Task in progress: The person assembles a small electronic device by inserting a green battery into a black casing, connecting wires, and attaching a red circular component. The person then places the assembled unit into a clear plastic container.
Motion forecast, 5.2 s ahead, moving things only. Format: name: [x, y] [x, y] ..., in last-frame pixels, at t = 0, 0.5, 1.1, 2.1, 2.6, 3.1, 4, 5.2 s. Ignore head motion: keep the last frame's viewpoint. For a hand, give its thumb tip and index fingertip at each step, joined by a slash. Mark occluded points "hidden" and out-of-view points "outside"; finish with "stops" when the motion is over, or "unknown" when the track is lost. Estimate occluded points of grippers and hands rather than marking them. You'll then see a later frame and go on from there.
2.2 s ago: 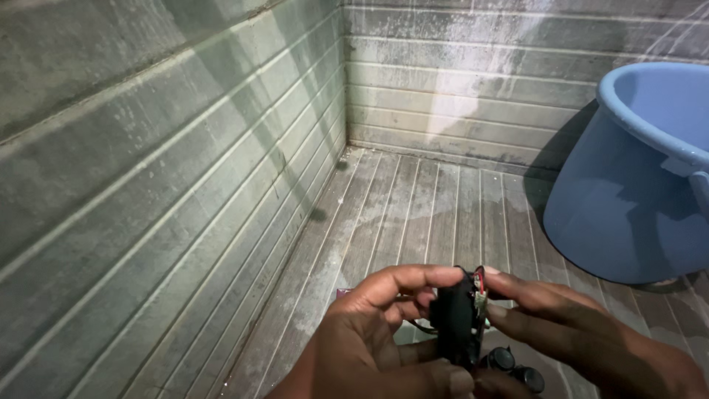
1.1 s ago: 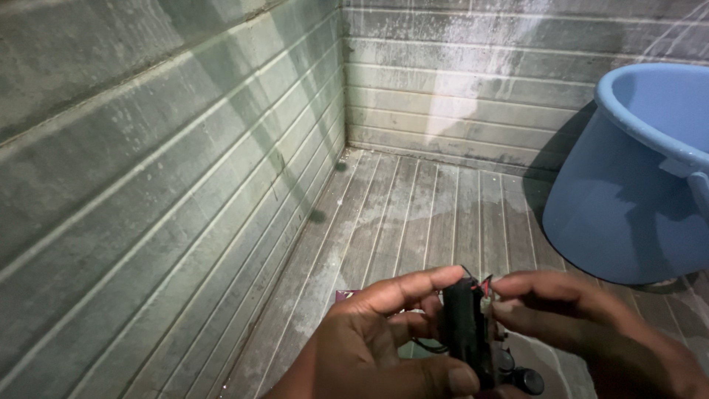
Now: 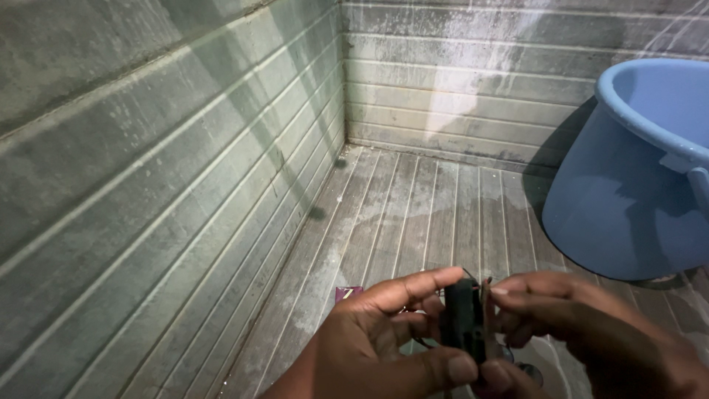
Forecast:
black round casing with green battery: [462, 327] [463, 331] [462, 345] [462, 342] [457, 341] [448, 341] [444, 345] [441, 348]
red and green round circuit board: [489, 327] [486, 323] [491, 342] [491, 347] [476, 325] [478, 341] [474, 350] [469, 349]
left hand: [460, 361]/[452, 283] [459, 368]/[454, 289] [461, 369]/[470, 320] [459, 342]/[476, 330] [436, 316]/[472, 333] [437, 340]/[466, 326] [429, 307]/[462, 346] [424, 295]/[473, 320]
right hand: [512, 369]/[498, 297] [502, 324]/[506, 304] [504, 320]/[509, 297] [506, 312]/[495, 315] [500, 334]/[488, 313] [515, 386]/[485, 295] [524, 389]/[484, 300] [505, 383]/[469, 327]

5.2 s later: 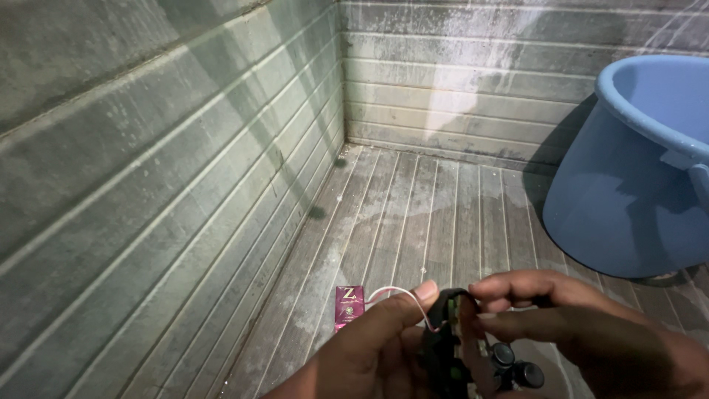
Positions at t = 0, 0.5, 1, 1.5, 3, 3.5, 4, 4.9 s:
black round casing with green battery: [443, 346] [444, 348] [444, 351] [450, 347] [399, 358] [410, 365] [414, 323] [434, 317]
red and green round circuit board: [472, 346] [472, 346] [474, 344] [475, 336] [442, 350] [445, 362] [438, 318] [452, 317]
left hand: [426, 293]/[476, 317] [427, 289]/[475, 340] [425, 293]/[481, 361] [413, 289]/[484, 371] [422, 310]/[463, 338] [409, 302]/[455, 333] [393, 295]/[421, 315] [433, 343]/[430, 280]
right hand: [508, 380]/[471, 324] [534, 373]/[480, 311] [507, 314]/[466, 290] [508, 358]/[486, 305] [506, 370]/[466, 311] outside/[440, 324] [438, 341]/[439, 312] [463, 307]/[456, 335]

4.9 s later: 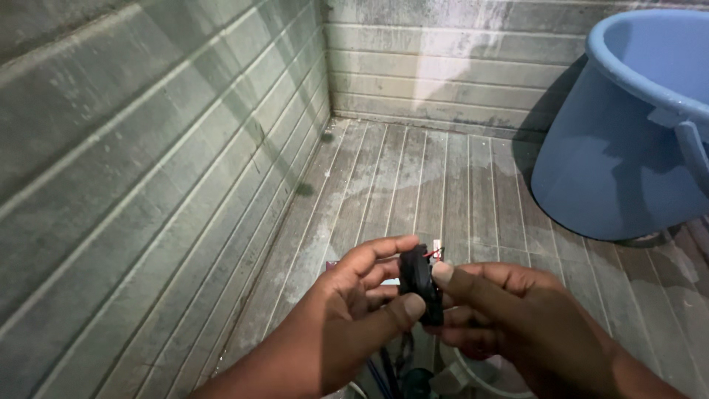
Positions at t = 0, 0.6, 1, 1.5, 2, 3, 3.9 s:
black round casing with green battery: [419, 284] [418, 284] [418, 289] [423, 292] [425, 289] [410, 285] [409, 262]
red and green round circuit board: [440, 283] [437, 276] [443, 275] [463, 260] [483, 264] [433, 285] [438, 274]
left hand: [416, 309]/[416, 247] [436, 327]/[425, 246] [431, 323]/[425, 249] [429, 311]/[428, 249] [414, 273]/[418, 251] [386, 248]/[424, 249] [416, 290]/[404, 223]
right hand: [450, 273]/[444, 300] [446, 271]/[452, 307] [456, 291]/[457, 268] [473, 286]/[486, 253] [488, 279]/[513, 253] [467, 324]/[453, 281] [453, 269]/[467, 312]

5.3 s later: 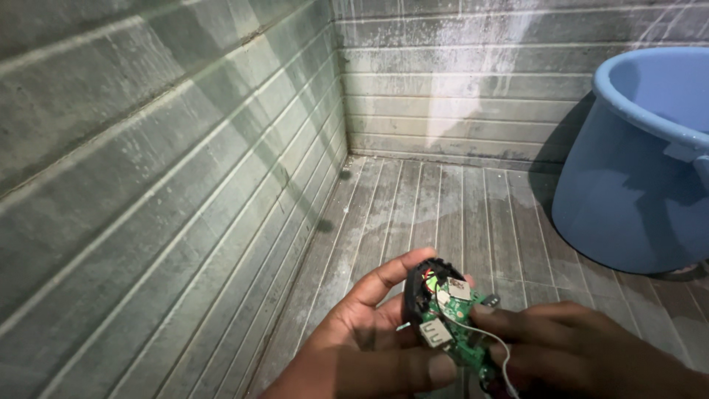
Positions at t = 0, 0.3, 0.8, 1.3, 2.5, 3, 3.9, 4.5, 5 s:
black round casing with green battery: [422, 299] [429, 315] [444, 353] [440, 361] [440, 390] [441, 376] [406, 356] [408, 349] [408, 342]
red and green round circuit board: [458, 321] [468, 331] [519, 297] [508, 305] [491, 330] [498, 326] [496, 301] [450, 352] [441, 348]
left hand: [436, 358]/[433, 258] [440, 372]/[441, 268] [428, 326]/[463, 309] [421, 346]/[450, 328] [458, 350]/[467, 362] [465, 348]/[470, 362] [366, 276]/[421, 301] [347, 270]/[423, 295] [345, 264]/[426, 290]
right hand: [503, 356]/[477, 318] [537, 372]/[505, 340] [557, 279]/[545, 259] [539, 290]/[526, 276] [519, 315]/[505, 288] [521, 306]/[513, 285] [524, 290]/[517, 277] [482, 380]/outside [470, 372]/[477, 369]

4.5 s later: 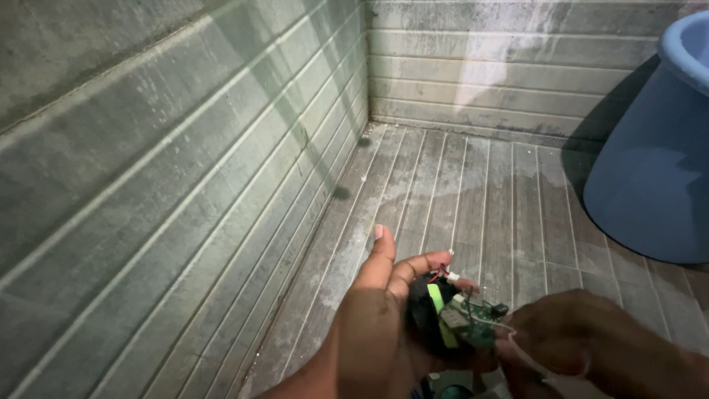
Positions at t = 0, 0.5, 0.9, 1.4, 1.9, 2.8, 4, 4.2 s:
black round casing with green battery: [434, 315] [436, 308] [436, 312] [438, 316] [446, 325] [448, 338] [469, 348] [465, 342]
red and green round circuit board: [473, 323] [464, 319] [458, 313] [462, 316] [529, 323] [480, 348] [496, 353] [494, 350]
left hand: [375, 230]/[451, 263] [374, 223]/[456, 258] [376, 224]/[456, 260] [376, 223]/[460, 261] [386, 229]/[453, 267] [394, 229]/[483, 276] [517, 383]/[466, 241] [503, 354]/[464, 240]
right hand: [506, 353]/[522, 376] [494, 344]/[500, 341] [496, 389]/[472, 354] [501, 384]/[482, 359] [576, 297]/[558, 272] [504, 378]/[487, 312] [555, 387]/[502, 315] outside/[504, 327]

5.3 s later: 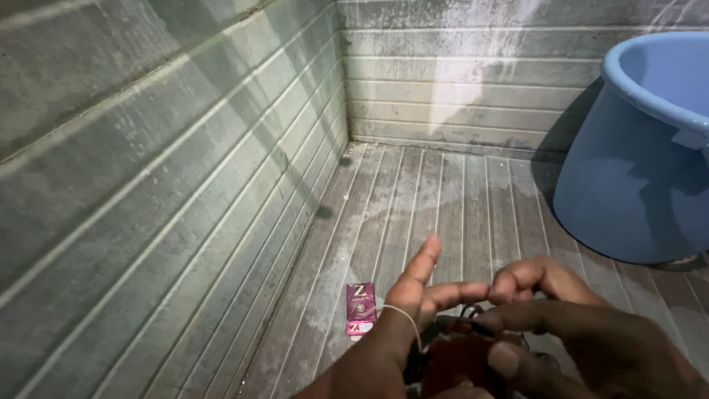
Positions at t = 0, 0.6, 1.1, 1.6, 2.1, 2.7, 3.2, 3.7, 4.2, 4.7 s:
black round casing with green battery: [438, 338] [457, 308] [466, 296] [462, 295] [465, 303] [457, 308] [454, 305] [449, 291] [458, 298] [459, 301]
red and green round circuit board: [460, 366] [455, 329] [459, 324] [473, 318] [474, 329] [474, 328] [469, 322] [463, 311] [456, 323] [457, 342]
left hand: [482, 369]/[432, 237] [458, 348]/[461, 289] [467, 338]/[444, 265] [479, 346]/[467, 287] [469, 336]/[445, 293] [483, 339]/[461, 295] [473, 344]/[455, 301] [471, 340]/[460, 286] [460, 344]/[458, 274] [437, 312]/[447, 268]
right hand: [496, 355]/[488, 335] [500, 345]/[498, 316] [509, 334]/[506, 305] [521, 316]/[514, 296] [515, 317]/[511, 291] [543, 374]/[526, 293] [528, 351]/[526, 291] [515, 338]/[532, 277] [511, 358]/[514, 298] [525, 361]/[516, 316]

